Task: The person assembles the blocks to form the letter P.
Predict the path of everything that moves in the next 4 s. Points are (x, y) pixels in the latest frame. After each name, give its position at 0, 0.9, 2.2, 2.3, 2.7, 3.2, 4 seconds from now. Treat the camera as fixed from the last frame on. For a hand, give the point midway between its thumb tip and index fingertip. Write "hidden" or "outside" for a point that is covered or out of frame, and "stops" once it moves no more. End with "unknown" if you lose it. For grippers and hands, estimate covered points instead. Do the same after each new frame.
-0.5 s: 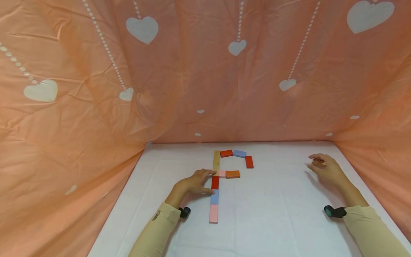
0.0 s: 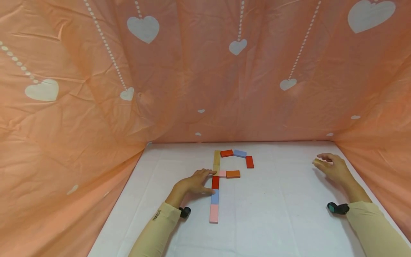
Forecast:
plain light wooden block: (320, 164) (318, 166) (311, 168) (310, 168) (301, 165) (288, 166) (262, 170)
right hand: (313, 160) (313, 166) (311, 170) (310, 170) (301, 168) (287, 169) (260, 174)

